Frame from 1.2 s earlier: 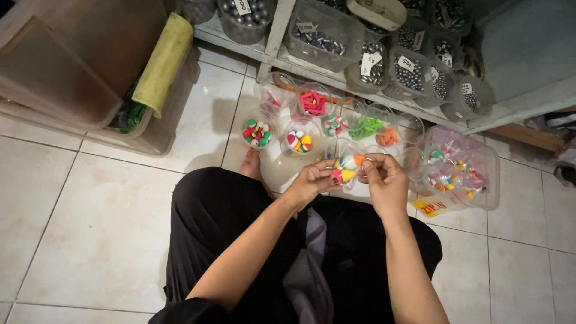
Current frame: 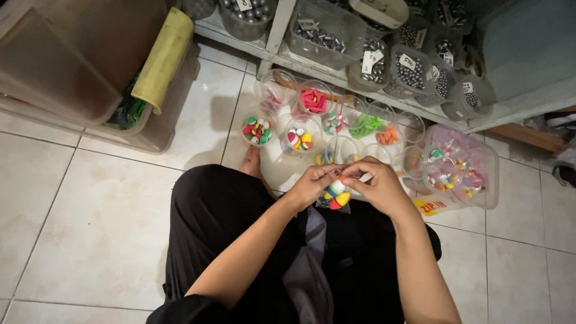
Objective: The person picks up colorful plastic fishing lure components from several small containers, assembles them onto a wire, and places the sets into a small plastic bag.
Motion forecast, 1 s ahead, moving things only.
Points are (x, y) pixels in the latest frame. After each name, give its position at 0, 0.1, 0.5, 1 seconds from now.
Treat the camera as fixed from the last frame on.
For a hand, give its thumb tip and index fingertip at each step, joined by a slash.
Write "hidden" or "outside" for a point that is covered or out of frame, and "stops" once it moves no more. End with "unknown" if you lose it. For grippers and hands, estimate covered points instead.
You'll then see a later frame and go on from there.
small clear plastic bag of colorful floats: (337, 192) (338, 191) (334, 190) (329, 177)
left hand: (340, 170)/(350, 165) (340, 168)/(350, 161) (338, 165)/(350, 156) (332, 160)/(333, 163)
right hand: (343, 181)/(344, 173) (344, 178)/(347, 166) (337, 181)/(338, 174) (352, 175)/(360, 166)

